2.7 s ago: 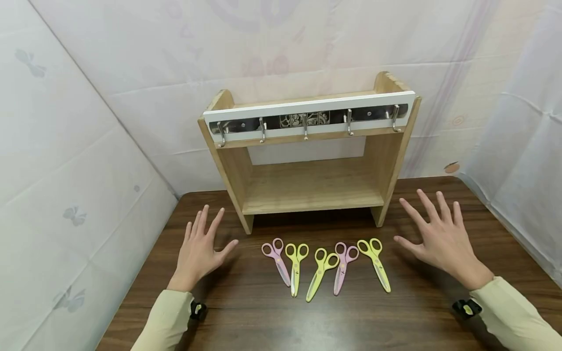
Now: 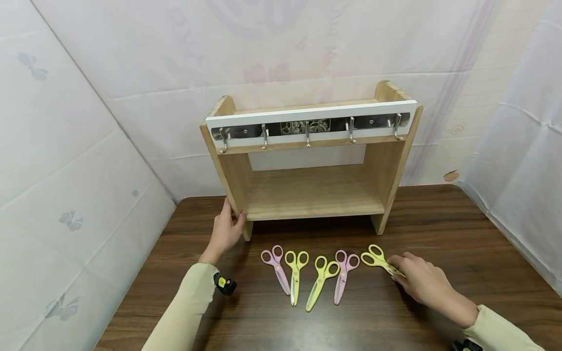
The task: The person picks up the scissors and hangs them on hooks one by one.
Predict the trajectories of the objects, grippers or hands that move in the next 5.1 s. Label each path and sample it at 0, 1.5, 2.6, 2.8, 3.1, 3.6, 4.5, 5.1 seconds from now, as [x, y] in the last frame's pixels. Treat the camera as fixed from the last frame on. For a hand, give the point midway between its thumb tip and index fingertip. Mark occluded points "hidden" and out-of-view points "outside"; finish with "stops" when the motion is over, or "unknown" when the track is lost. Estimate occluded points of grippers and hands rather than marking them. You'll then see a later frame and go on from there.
yellow scissors: [385, 265] [400, 188] [397, 161] [397, 161] [394, 161] [391, 161] stops
right hand: [383, 273] [405, 199] [398, 171] [396, 172] [393, 172] [389, 176] [388, 177] [397, 189]

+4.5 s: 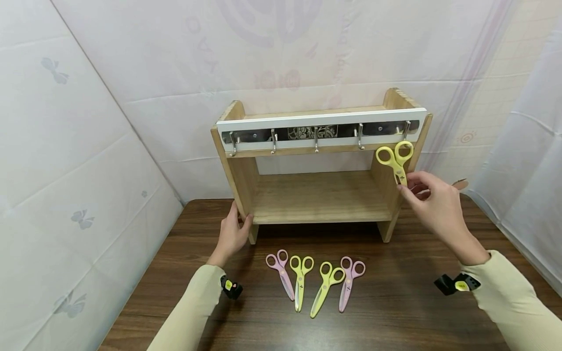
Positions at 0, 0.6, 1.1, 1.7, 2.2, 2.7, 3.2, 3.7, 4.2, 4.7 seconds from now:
pink scissors: [349, 279] [349, 279] [349, 279] [349, 279] [349, 280] [362, 282] [373, 278] [372, 275] [372, 274] [373, 267]
right hand: [396, 184] [405, 196] [365, 250] [342, 277] [341, 284] [358, 286] [376, 286] [379, 286] [383, 285] [384, 276]

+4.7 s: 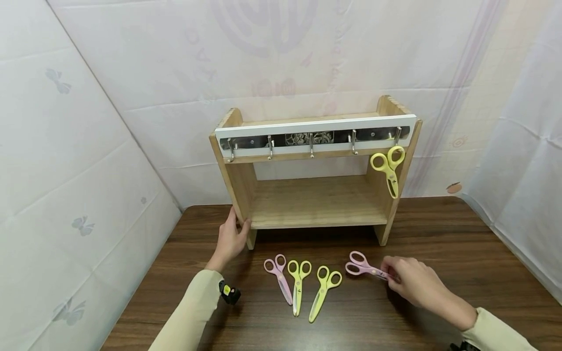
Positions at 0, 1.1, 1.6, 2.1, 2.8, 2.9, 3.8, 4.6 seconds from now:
pink scissors: [370, 270] [357, 174] [355, 176] stops
right hand: [381, 279] [363, 189] [358, 189] [358, 187] [351, 190] [351, 190] [346, 232] [308, 291]

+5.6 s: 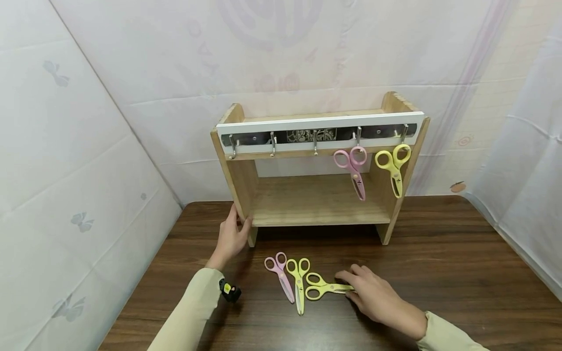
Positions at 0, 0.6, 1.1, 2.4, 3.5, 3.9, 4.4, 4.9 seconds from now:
yellow scissors: [329, 288] [331, 284] [335, 284] [323, 180] [318, 176] [315, 174] stops
right hand: [334, 289] [340, 290] [345, 291] [329, 195] [321, 194] [317, 193] stops

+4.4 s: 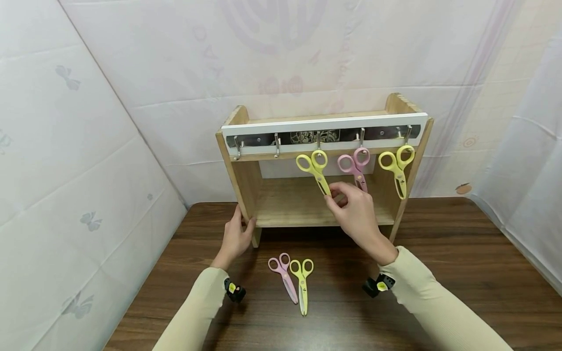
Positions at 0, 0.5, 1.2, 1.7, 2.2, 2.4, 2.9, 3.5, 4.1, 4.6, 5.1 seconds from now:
yellow scissors: [302, 282] [302, 282] [302, 282] [302, 282] [305, 283] [309, 283] [319, 282] [319, 279] [319, 279] [303, 229] [284, 185]
right hand: [320, 194] [319, 194] [310, 247] [289, 288] [291, 296] [299, 296] [321, 292] [326, 288] [328, 289] [313, 236] [292, 200]

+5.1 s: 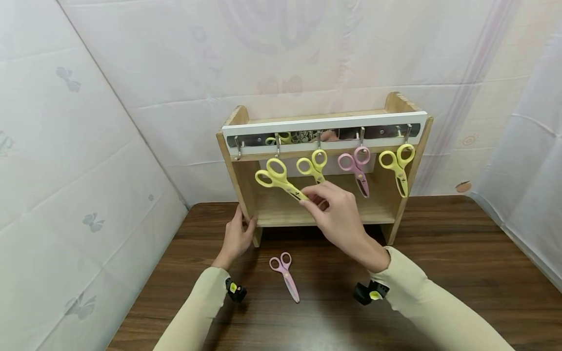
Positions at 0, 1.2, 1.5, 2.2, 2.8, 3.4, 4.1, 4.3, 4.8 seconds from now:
right hand: [293, 199] [284, 202] [283, 199] [283, 198] [286, 218] [278, 274] [284, 283] [288, 284] [298, 289]

